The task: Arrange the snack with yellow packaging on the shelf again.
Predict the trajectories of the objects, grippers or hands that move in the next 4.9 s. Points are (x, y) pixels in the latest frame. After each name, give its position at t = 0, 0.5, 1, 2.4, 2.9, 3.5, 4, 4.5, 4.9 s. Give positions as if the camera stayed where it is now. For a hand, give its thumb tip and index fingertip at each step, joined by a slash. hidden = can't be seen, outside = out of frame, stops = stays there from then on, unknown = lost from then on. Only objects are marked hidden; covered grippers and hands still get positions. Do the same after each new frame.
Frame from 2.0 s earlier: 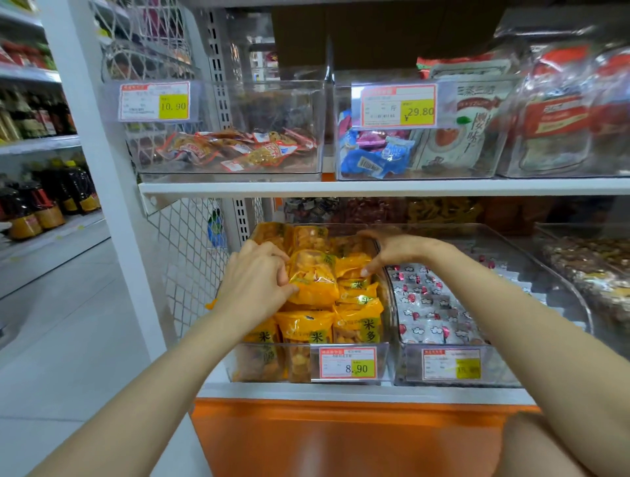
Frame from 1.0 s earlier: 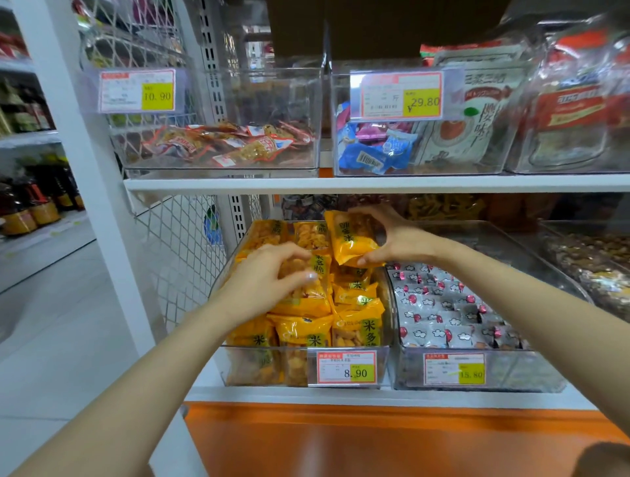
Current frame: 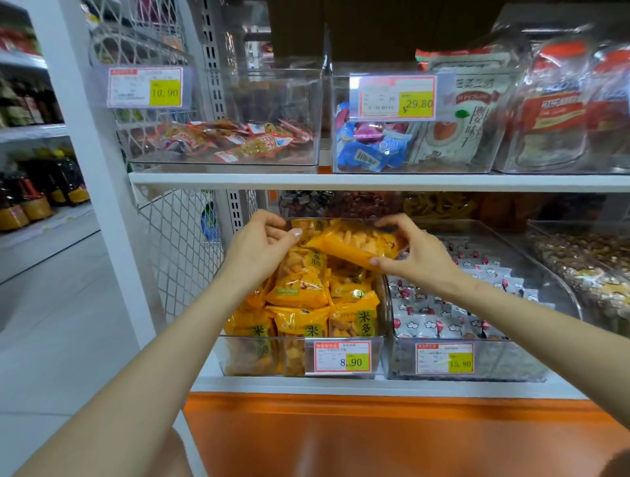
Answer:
yellow snack packet: (352, 244) (344, 222) (347, 240) (326, 255) (285, 239) (278, 246) (276, 245) (278, 246) (280, 249)
left hand: (299, 226)/(285, 220) (284, 240)/(285, 238) (291, 247)/(294, 246) (323, 266)/(328, 230) (269, 245)/(271, 233) (269, 254)/(265, 238) (267, 254)/(263, 238) (270, 254)/(265, 237) (282, 257)/(278, 227)
right hand: (369, 259)/(375, 223) (335, 222)/(360, 215) (343, 256)/(339, 231) (342, 256)/(344, 252) (354, 265)/(352, 256) (351, 276)/(351, 267) (348, 268)/(348, 249) (350, 280)/(352, 274) (354, 283)/(340, 271)

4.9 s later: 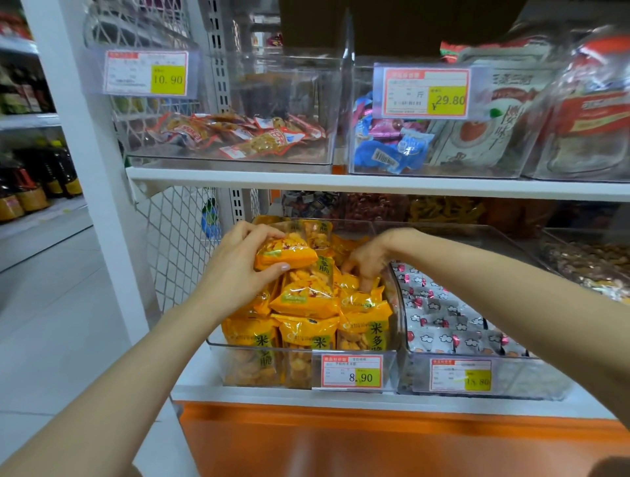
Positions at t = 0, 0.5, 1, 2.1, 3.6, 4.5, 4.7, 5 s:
right hand: (362, 290)/(347, 276) (360, 270)/(349, 277) (352, 278)/(344, 253) (348, 271)/(345, 247) (347, 285)/(342, 266) (352, 302)/(357, 275) (351, 300)/(356, 277) (353, 303)/(343, 288)

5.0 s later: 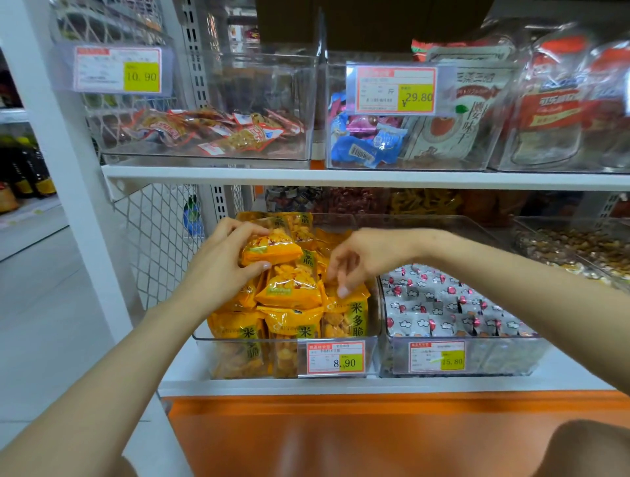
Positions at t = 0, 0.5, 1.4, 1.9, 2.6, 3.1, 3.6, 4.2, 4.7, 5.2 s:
yellow snack packet: (271, 248) (270, 247) (334, 240) (335, 239) (336, 239) (338, 229) stops
yellow snack packet: (291, 283) (291, 283) (291, 283) (291, 283) (298, 284) (288, 263) (284, 260) (299, 274) (301, 273) (299, 281)
yellow snack packet: (291, 334) (291, 334) (291, 334) (291, 334) (291, 334) (295, 334) (343, 281) (342, 273) (345, 271) (344, 279)
left hand: (271, 258)/(268, 223) (266, 258)/(265, 228) (307, 259)/(304, 221) (287, 292)/(292, 263) (292, 307)/(296, 268) (280, 272)/(285, 243) (279, 268)/(284, 239) (313, 288)/(310, 248) (314, 288)/(310, 252) (304, 297)/(307, 257)
right hand: (335, 293)/(326, 279) (337, 312)/(344, 272) (365, 244)/(368, 240) (329, 254)/(330, 219) (328, 245)/(323, 222) (309, 321)/(310, 304) (361, 247)/(369, 251) (325, 252)/(337, 231) (355, 302)/(327, 240) (348, 305)/(328, 252)

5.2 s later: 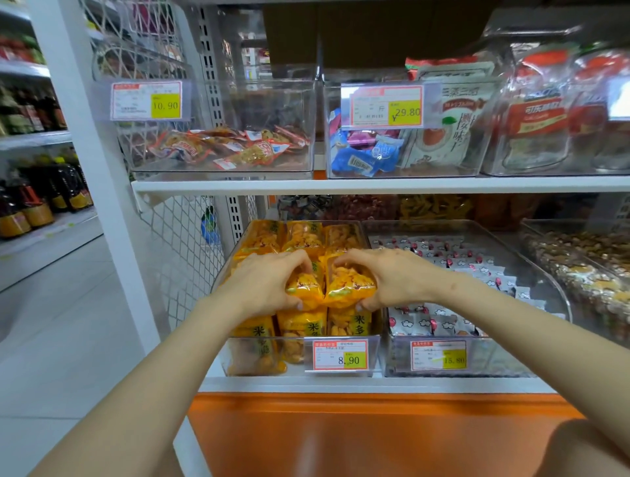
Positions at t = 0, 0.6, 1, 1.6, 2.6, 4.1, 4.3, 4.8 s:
left hand: (310, 299)/(313, 261) (315, 294)/(314, 250) (307, 298)/(311, 249) (305, 304)/(310, 249) (292, 291)/(310, 249) (296, 293)/(294, 266) (301, 302)/(298, 272) (337, 285)/(338, 254)
right hand: (352, 306)/(332, 257) (347, 299)/(331, 248) (345, 311)/(333, 250) (348, 309)/(334, 248) (338, 315)/(332, 257) (329, 306)/(322, 264) (351, 311)/(338, 249) (352, 300)/(355, 248)

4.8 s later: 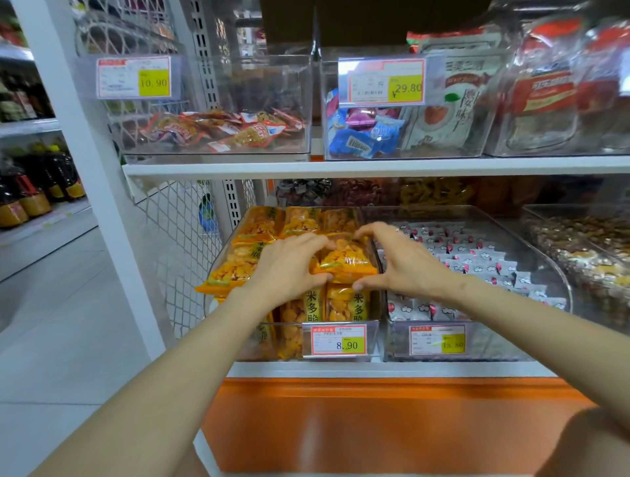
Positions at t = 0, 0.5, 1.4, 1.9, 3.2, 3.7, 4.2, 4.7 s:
yellow snack packet: (306, 262) hidden hidden (311, 266) (294, 264) (292, 265) (296, 264) (302, 263)
yellow snack packet: (231, 271) (231, 271) (231, 271) (231, 271) (249, 266) (247, 268) (251, 266) (239, 261)
left hand: (335, 271)/(337, 240) (331, 252)/(328, 232) (333, 250)/(328, 229) (331, 294)/(333, 240) (257, 295)/(262, 242) (252, 290)/(259, 248) (262, 294)/(262, 246) (306, 289)/(312, 241)
right hand: (350, 285)/(354, 234) (364, 274)/(372, 271) (345, 292)/(340, 283) (348, 299)/(340, 247) (299, 286)/(287, 247) (308, 293)/(296, 274) (299, 289)/(288, 252) (342, 275)/(337, 237)

